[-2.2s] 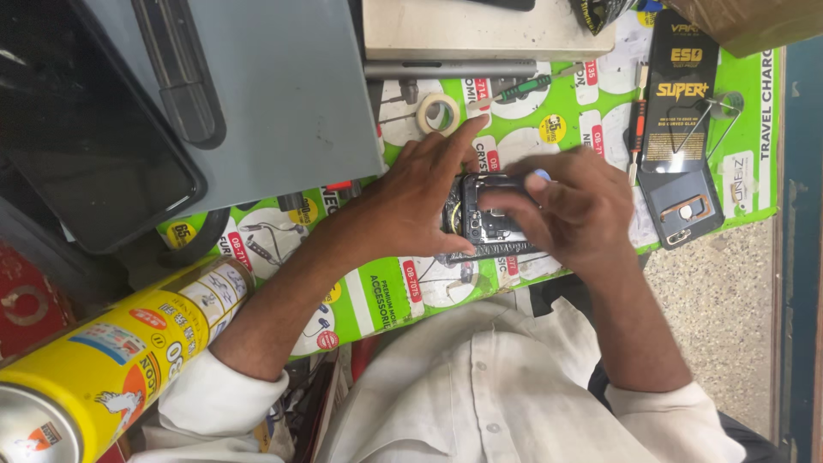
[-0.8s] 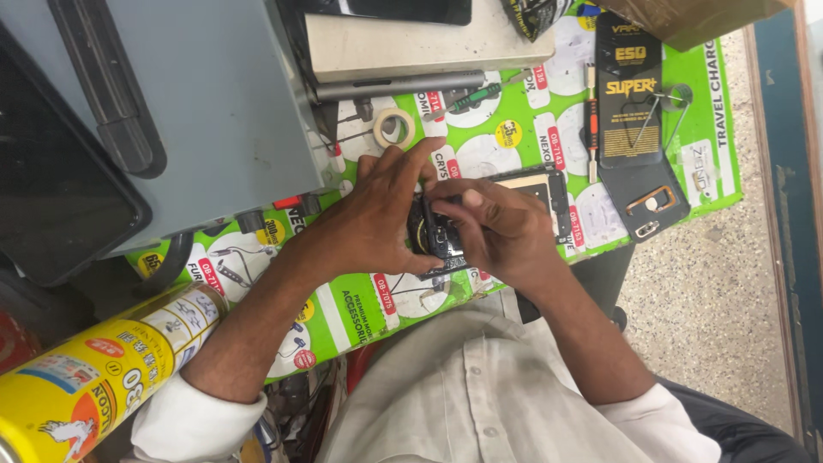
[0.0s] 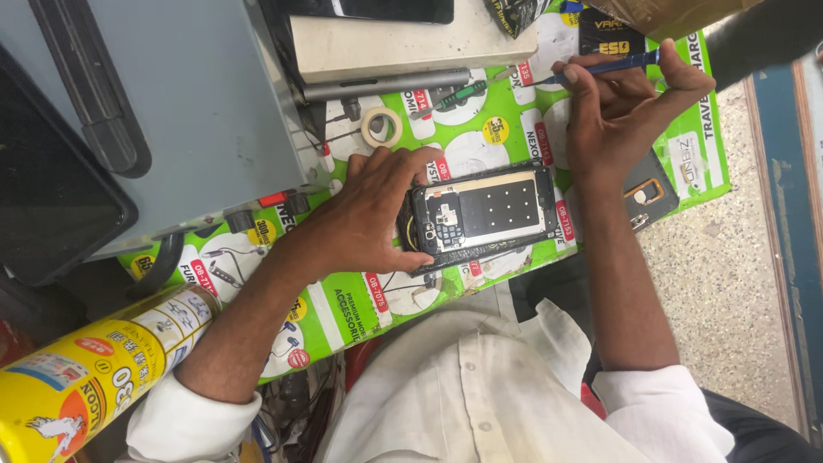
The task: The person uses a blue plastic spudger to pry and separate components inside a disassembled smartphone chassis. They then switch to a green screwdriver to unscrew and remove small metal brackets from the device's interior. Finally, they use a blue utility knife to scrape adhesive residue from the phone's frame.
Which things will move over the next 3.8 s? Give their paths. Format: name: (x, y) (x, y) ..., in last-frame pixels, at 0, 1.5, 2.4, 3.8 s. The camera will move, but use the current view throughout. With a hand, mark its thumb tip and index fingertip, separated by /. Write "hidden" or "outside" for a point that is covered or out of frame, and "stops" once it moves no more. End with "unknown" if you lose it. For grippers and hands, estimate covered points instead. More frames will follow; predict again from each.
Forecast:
blue precision screwdriver: (594, 68) (486, 184) (471, 218) (445, 230)
left hand: (421, 268)/(437, 152) (418, 269)/(432, 186) (419, 266)/(430, 181) (414, 264)/(427, 181)
right hand: (576, 63)/(658, 51) (471, 192)/(529, 159) (451, 229)/(490, 199) (451, 242)/(455, 223)

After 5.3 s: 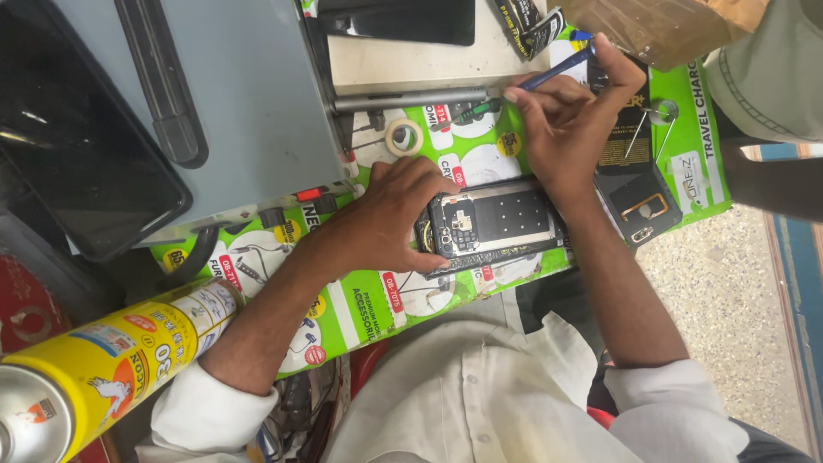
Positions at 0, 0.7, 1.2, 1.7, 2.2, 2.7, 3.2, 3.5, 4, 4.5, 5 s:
blue precision screwdriver: (550, 73) (534, 83) (521, 147) (488, 191) (482, 193) (483, 193) (493, 190) (494, 191) (497, 192) (488, 194) (481, 193)
left hand: (438, 270)/(457, 193) (440, 270)/(458, 190) (437, 264)/(451, 183) (439, 267)/(448, 187) (437, 266)/(447, 188) (434, 243)/(447, 187) (420, 244)/(448, 187) (419, 246)/(448, 187) (437, 271)/(447, 183) stops
right hand: (519, 92)/(598, 50) (510, 103)/(579, 62) (486, 176)/(566, 123) (462, 213)/(522, 162) (459, 215)/(517, 162) (458, 217)/(516, 165) (465, 210)/(528, 161) (465, 215)/(527, 164) (464, 212)/(534, 158) (457, 210)/(521, 163) (453, 211)/(507, 162)

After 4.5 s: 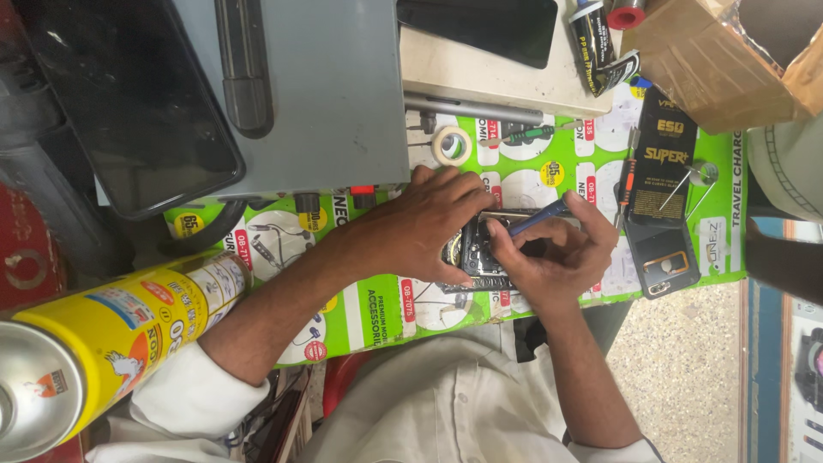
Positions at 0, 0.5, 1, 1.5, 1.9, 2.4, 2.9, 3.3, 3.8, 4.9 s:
blue precision screwdriver: (532, 221) (526, 218) (502, 251) (505, 257) (509, 261) (506, 272) (510, 270) (514, 251) (606, 126) (620, 164)
right hand: (495, 229)/(577, 198) (489, 229)/(562, 194) (469, 254)/(523, 241) (490, 260)/(519, 241) (497, 270)/(533, 255) (493, 273)/(526, 270) (487, 268)/(508, 258) (489, 258)/(524, 241) (575, 133)/(655, 114) (580, 181)/(681, 154)

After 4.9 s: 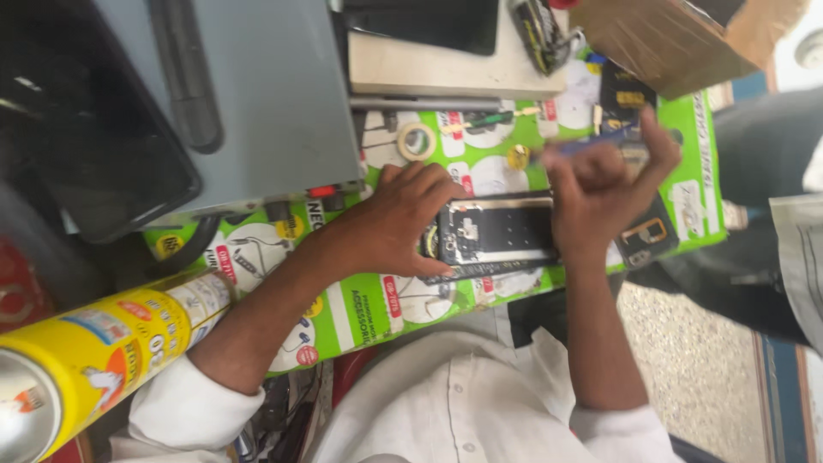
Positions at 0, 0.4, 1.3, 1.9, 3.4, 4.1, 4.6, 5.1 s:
blue precision screwdriver: (585, 143) (508, 224) (500, 227) (505, 229) (468, 258) (502, 253) (577, 86) (578, 86)
left hand: (441, 277)/(465, 198) (441, 281)/(459, 194) (435, 265)/(457, 193) (434, 254)/(460, 191) (436, 272)/(460, 198) stops
right hand: (551, 164)/(642, 126) (485, 235)/(553, 195) (477, 240)/(541, 204) (482, 240)/(549, 206) (455, 273)/(473, 248) (486, 255)/(541, 242) (555, 85)/(627, 66) (554, 85)/(628, 69)

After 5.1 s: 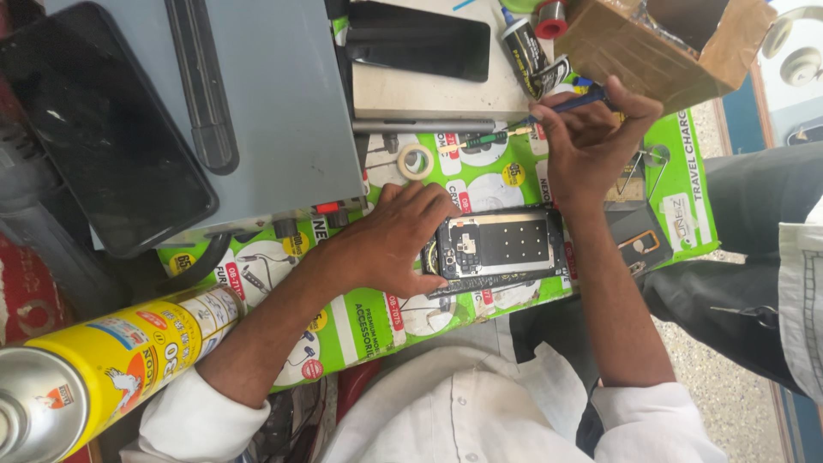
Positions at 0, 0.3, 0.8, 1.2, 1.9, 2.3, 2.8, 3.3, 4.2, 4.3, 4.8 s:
blue precision screwdriver: (563, 107) (597, 185) (527, 252) (518, 254) (523, 253) (508, 280) (487, 289) (479, 284) (487, 301) (484, 304) (548, 149)
right hand: (541, 106)/(608, 90) (568, 185)/(643, 170) (504, 258)/(569, 233) (493, 262)/(554, 235) (494, 259)/(553, 234) (483, 282)/(542, 273) (495, 288)/(497, 286) (478, 288)/(491, 269) (471, 297)/(499, 302) (474, 301)/(504, 303) (554, 158)/(547, 135)

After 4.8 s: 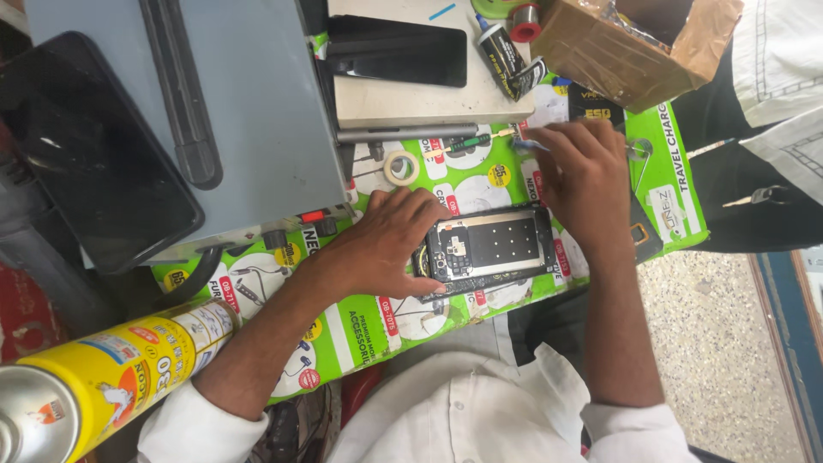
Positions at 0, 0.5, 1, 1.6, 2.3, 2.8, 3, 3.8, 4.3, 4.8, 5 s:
blue precision screwdriver: (530, 145) (545, 171) (559, 195) stops
green-handled utility knife: (468, 143) (490, 150) (567, 134) stops
left hand: (433, 294)/(447, 219) (436, 295)/(448, 221) (446, 297)/(444, 218) (591, 317)/(579, 311) (663, 306)/(659, 304) (648, 302)/(644, 301) (649, 295)/(645, 295) (647, 305)/(642, 303) stops
right hand: (534, 153)/(526, 131) (517, 161)/(514, 144) (629, 171)/(633, 158) (490, 452)/(478, 445) (572, 421)/(572, 403) (568, 442)/(601, 414) (571, 427)/(601, 403) (566, 418)/(604, 395) (574, 420)/(610, 395) (585, 424)/(620, 396) (596, 444)/(603, 409)

